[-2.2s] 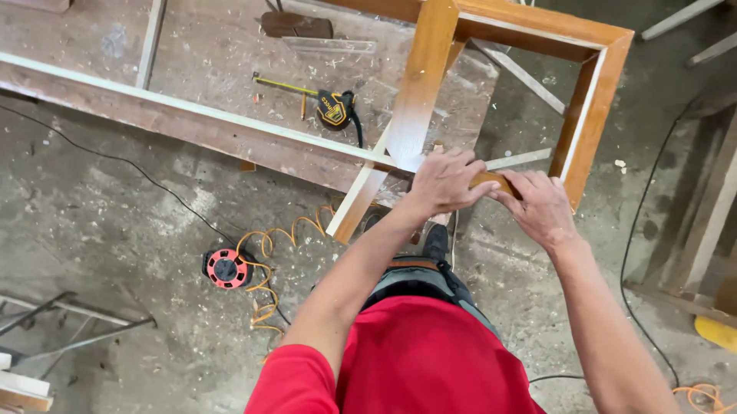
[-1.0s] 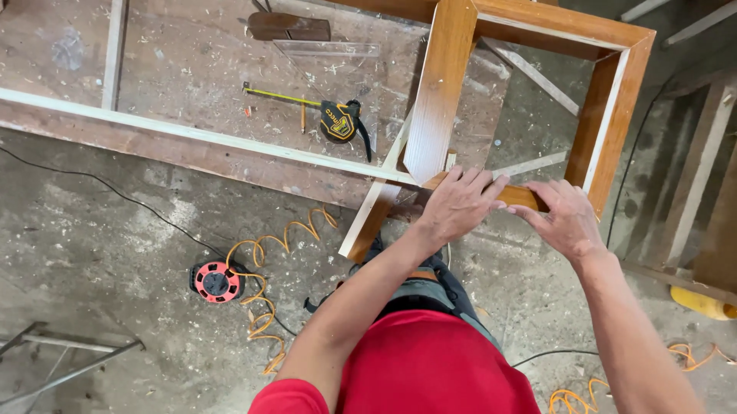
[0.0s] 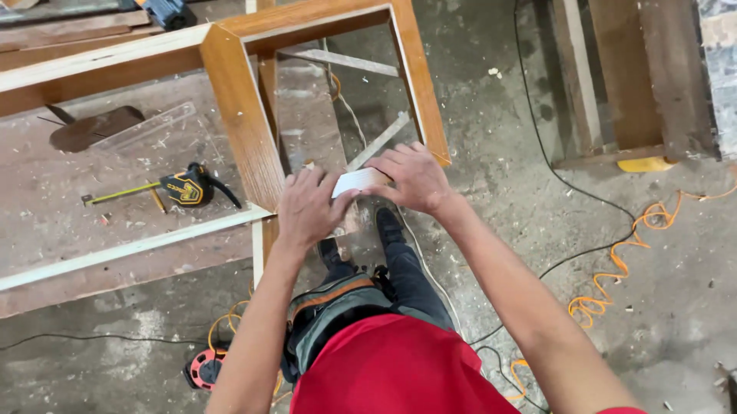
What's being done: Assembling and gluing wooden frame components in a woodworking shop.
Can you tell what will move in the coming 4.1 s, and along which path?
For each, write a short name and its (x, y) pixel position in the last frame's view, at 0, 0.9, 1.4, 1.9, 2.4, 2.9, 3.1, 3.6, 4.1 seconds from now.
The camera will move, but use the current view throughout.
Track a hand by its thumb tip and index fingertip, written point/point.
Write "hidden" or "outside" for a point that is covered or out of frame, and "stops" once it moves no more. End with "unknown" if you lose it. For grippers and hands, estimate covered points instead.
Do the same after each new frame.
left hand: (357, 193)/(341, 175) (364, 185)/(347, 168) (367, 183)/(349, 165) (365, 183)/(345, 160) (367, 189)/(346, 170) (363, 190)/(344, 172) stops
right hand: (365, 194)/(370, 167) (373, 189)/(371, 160) stops

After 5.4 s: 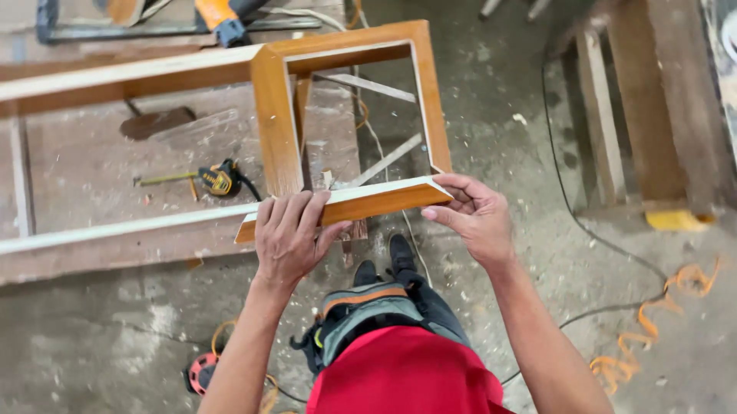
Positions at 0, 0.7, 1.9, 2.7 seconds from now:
short mitered wooden trim piece: (346, 207) (652, 280) outside outside
left hand: (348, 225)/(325, 195) (657, 303)/(685, 269) outside outside
right hand: (430, 212)/(435, 181) (713, 352)/(727, 331) outside outside

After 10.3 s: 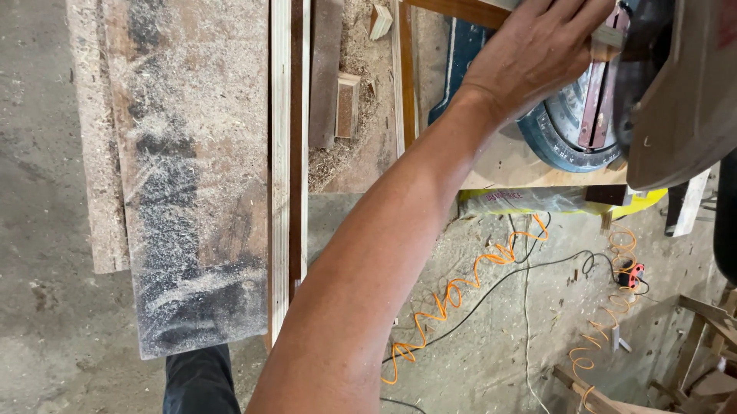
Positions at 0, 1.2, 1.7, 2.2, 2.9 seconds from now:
left hand: (568, 52)/(570, 36) (566, 35)/(568, 41) (563, 41)/(554, 48) (559, 47)/(555, 52) (554, 49)/(550, 52)

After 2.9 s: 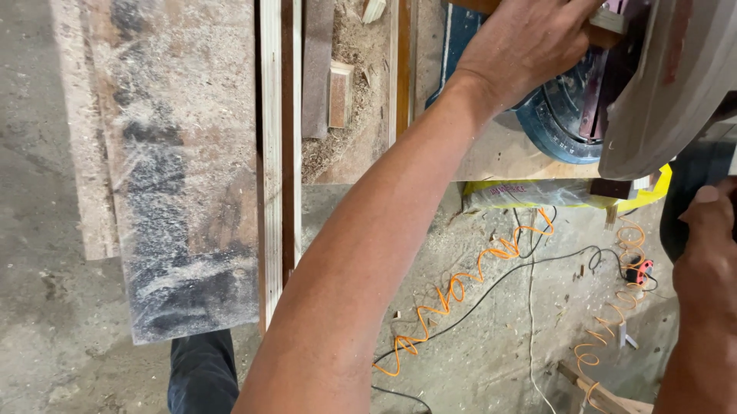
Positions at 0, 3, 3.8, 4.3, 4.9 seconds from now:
short mitered wooden trim piece: (509, 6) outside outside outside outside
right hand: (701, 210)/(689, 226) outside outside outside outside

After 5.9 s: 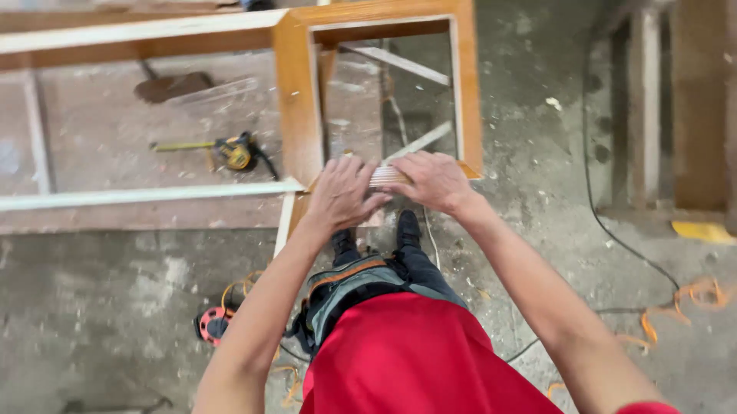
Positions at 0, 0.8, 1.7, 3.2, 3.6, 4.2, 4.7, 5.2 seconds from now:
short mitered wooden trim piece: (389, 177) (388, 171) (385, 166) (379, 170) (369, 171) (354, 167) (354, 168) (329, 176)
left hand: (392, 198)/(374, 162) (384, 195)/(369, 164) (384, 181)/(371, 161) (310, 191)/(307, 159) (308, 189)/(290, 145) (303, 188)/(277, 143) (303, 186)/(281, 145) (279, 200)/(265, 179)
right hand: (389, 189)/(393, 165) (383, 186)/(390, 161) (380, 172)/(396, 150) (385, 183)/(397, 156) (380, 186)/(391, 159) (352, 184)/(360, 160) (350, 186)/(361, 162) (325, 192)/(333, 163)

